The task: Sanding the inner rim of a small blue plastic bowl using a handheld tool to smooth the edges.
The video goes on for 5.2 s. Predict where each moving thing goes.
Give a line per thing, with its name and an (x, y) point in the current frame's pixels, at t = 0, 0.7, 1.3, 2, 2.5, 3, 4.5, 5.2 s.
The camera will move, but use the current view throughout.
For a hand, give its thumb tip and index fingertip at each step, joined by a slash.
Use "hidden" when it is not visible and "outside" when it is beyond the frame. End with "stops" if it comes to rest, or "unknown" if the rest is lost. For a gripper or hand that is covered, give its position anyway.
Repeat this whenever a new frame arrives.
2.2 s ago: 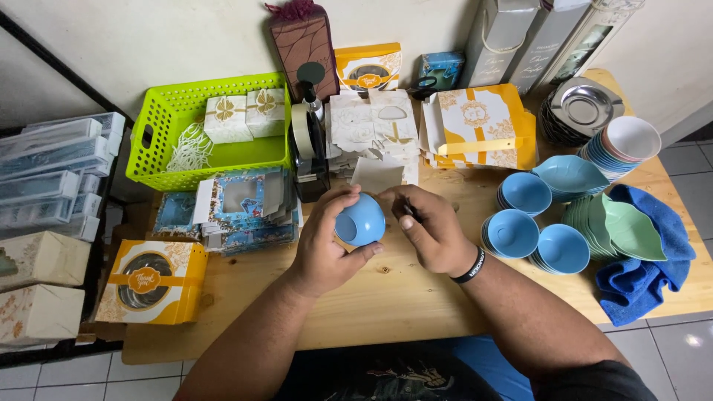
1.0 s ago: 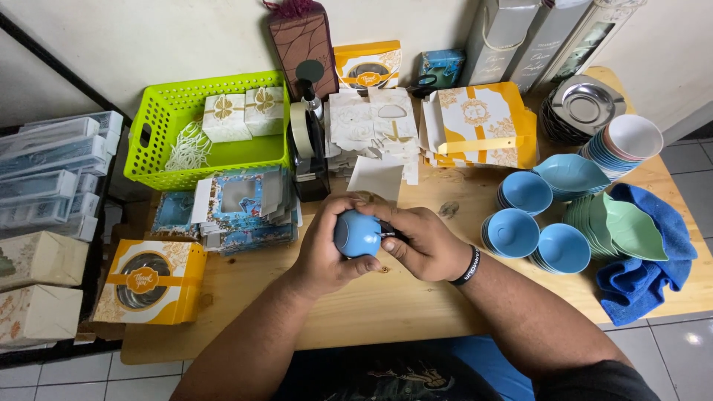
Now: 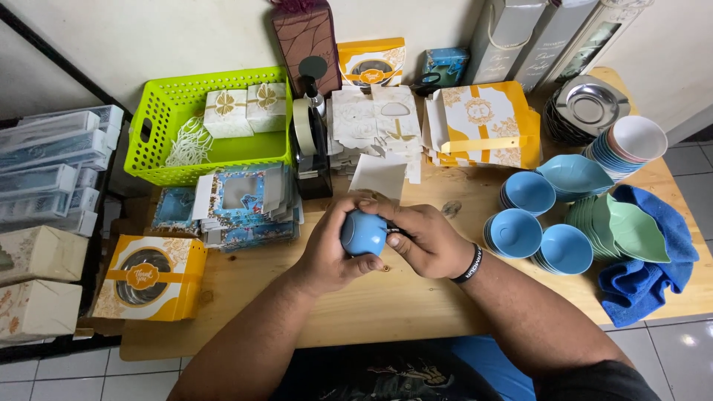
small blue plastic bowl: (363, 233) (363, 221) (365, 228) (363, 220) stops
small black-handled metal tool: (396, 229) (385, 234) (389, 230) (383, 233) (397, 212) (396, 219) (397, 225) (398, 224)
left hand: (389, 266)/(371, 204) (361, 231)/(367, 195) (370, 238)/(376, 195) (368, 231)/(363, 197) (370, 239)/(363, 189) (382, 248)/(351, 192) (380, 248)/(348, 198) (382, 245)/(348, 197)
right hand: (388, 230)/(359, 201) (379, 236)/(354, 205) (390, 225)/(360, 205) (381, 236)/(354, 197) (400, 215)/(377, 175) (398, 224)/(383, 185) (388, 225)/(375, 213) (392, 222)/(380, 208)

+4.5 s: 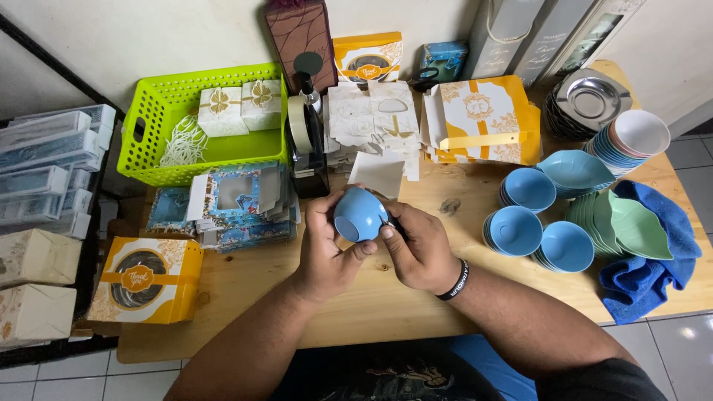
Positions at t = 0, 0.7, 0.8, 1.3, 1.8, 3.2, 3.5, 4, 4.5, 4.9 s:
small black-handled metal tool: (396, 225) (396, 224) (396, 224) (397, 222) (416, 207) (423, 214) (422, 209) (396, 215) (393, 226) (393, 232)
left hand: (378, 248)/(345, 197) (380, 245)/(345, 196) (380, 248)/(344, 199) (380, 250)/(343, 198) (376, 247)/(341, 194) (377, 243)/(343, 193) (373, 243)/(340, 191) (357, 228)/(346, 189) (361, 232)/(356, 195) (359, 233)/(359, 211)
right hand: (385, 225)/(373, 213) (390, 222)/(378, 208) (389, 221)/(376, 206) (387, 218)/(374, 213) (404, 210)/(398, 194) (401, 207)/(396, 206) (405, 204)/(395, 194) (393, 220)/(378, 185) (385, 234)/(379, 214) (385, 241)/(380, 225)

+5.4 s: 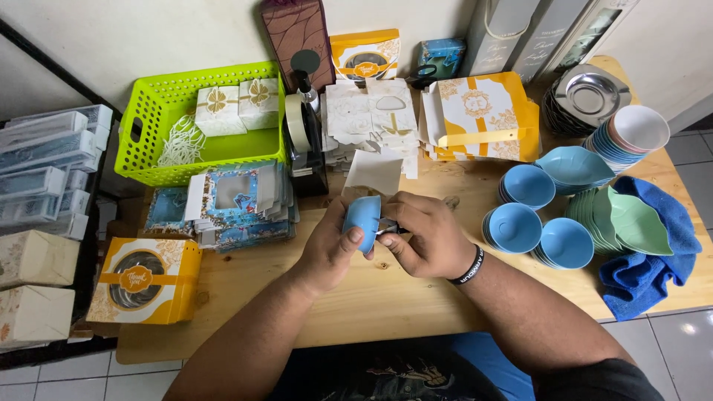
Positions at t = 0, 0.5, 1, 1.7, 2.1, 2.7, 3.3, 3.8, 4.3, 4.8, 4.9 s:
small blue plastic bowl: (362, 222) (363, 223) (359, 220) (354, 219) (355, 220) (355, 223) (359, 227) (362, 232) (359, 234) stops
left hand: (365, 225)/(370, 212) (363, 230)/(366, 207) (360, 231)/(361, 197) (354, 233)/(353, 194) (355, 232)/(354, 193) (354, 234)/(361, 196) (354, 239)/(365, 197) (356, 242)/(371, 200) (350, 249)/(368, 204) (349, 256)/(369, 212) (348, 255)/(368, 210)
right hand: (385, 232)/(377, 220) (388, 220)/(370, 188) (384, 222)/(358, 188) (384, 224)/(361, 188) (383, 225)/(358, 187) (384, 227)/(359, 190) (390, 222)/(363, 197) (394, 219)/(364, 205) (391, 222)/(361, 205) stops

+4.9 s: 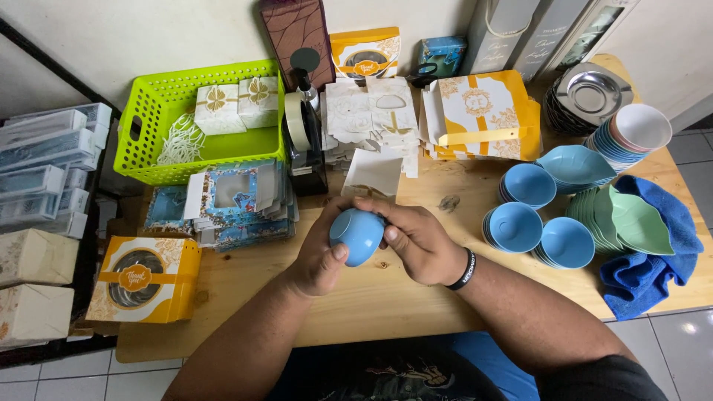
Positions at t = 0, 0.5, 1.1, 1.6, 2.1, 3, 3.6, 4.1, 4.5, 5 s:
small blue plastic bowl: (356, 236) (354, 237) (356, 235) (352, 227) (356, 217) stops
small black-handled metal tool: (384, 237) (384, 235) (382, 230) (380, 225) (374, 230) (380, 222) (382, 224) stops
left hand: (347, 255)/(368, 210) (345, 255)/(363, 212) (350, 249)/(363, 204) (353, 238)/(362, 199) (351, 226)/(357, 196) (352, 226)/(358, 192) (357, 230)/(362, 189) (358, 230)/(371, 198) (355, 228)/(368, 200) (361, 232)/(358, 197)
right hand: (390, 226)/(358, 203) (391, 224)/(358, 206) (386, 215)/(355, 196) (390, 223)/(358, 200) (375, 232)/(354, 199) (385, 218)/(358, 197) (388, 218)/(363, 198) (388, 220)/(363, 198) (382, 232)/(363, 200) (378, 227)/(358, 196)

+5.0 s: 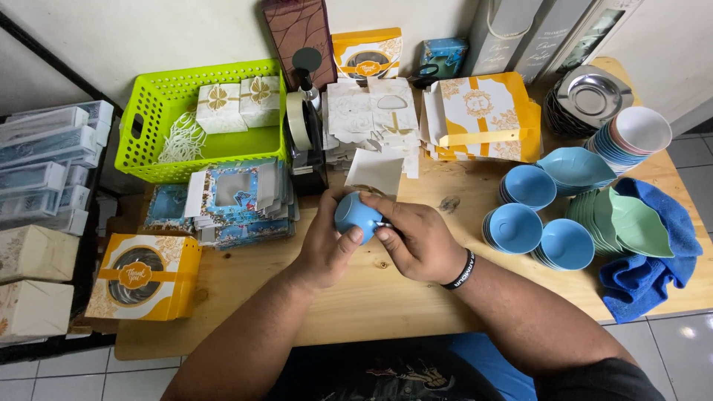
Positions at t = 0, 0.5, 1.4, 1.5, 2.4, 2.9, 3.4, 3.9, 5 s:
small black-handled metal tool: (385, 225) (383, 226) (404, 205) (405, 205) (389, 225) (386, 224) (381, 223) (383, 218) (376, 229)
left hand: (362, 231)/(359, 197) (364, 239)/(358, 196) (361, 238)/(361, 191) (358, 235)/(361, 191) (362, 246)/(360, 187) (358, 228)/(357, 184) (355, 227)/(354, 188) (353, 227)/(353, 191) (350, 217)/(350, 187)
right hand: (379, 226)/(359, 195) (387, 223)/(358, 197) (395, 204)/(380, 178) (393, 206)/(384, 182) (385, 226)/(366, 191) (381, 224)/(363, 195) (378, 223)/(355, 194) (383, 220)/(361, 190) (373, 233)/(356, 199)

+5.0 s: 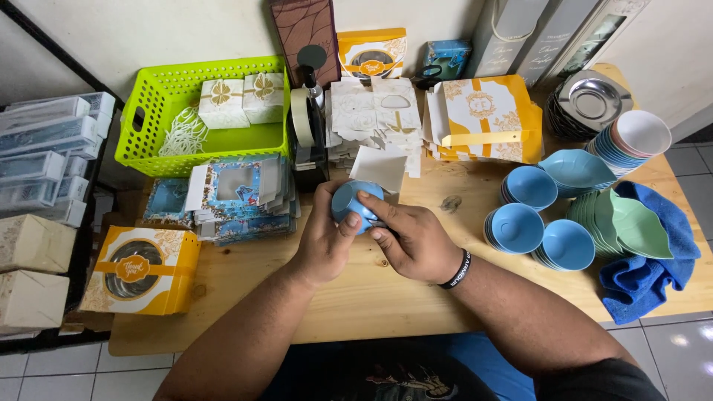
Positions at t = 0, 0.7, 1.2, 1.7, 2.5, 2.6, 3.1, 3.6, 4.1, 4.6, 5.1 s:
small blue plastic bowl: (355, 205) (359, 207) (359, 211) (358, 206) (372, 215) (370, 213) (357, 210) (355, 214) (356, 215) stops
small black-handled metal tool: (379, 225) (384, 212) (404, 206) (397, 215) (402, 219) (401, 217) (398, 212) (390, 215) stops
left hand: (354, 212)/(354, 183) (353, 215)/(357, 186) (350, 216)/(364, 184) (343, 221)/(360, 187) (387, 248)/(369, 186) (388, 247)/(365, 186) (380, 233)/(343, 177) (376, 223)/(353, 184) (379, 222)/(352, 193) stops
right hand: (376, 229)/(359, 195) (384, 215)/(362, 186) (393, 209)/(385, 179) (362, 248)/(379, 172) (384, 238)/(376, 173) (388, 238)/(373, 175) (402, 217)/(381, 179) (383, 218)/(371, 189) (383, 215)/(373, 193) (384, 218)/(374, 194) (383, 218)/(366, 197)

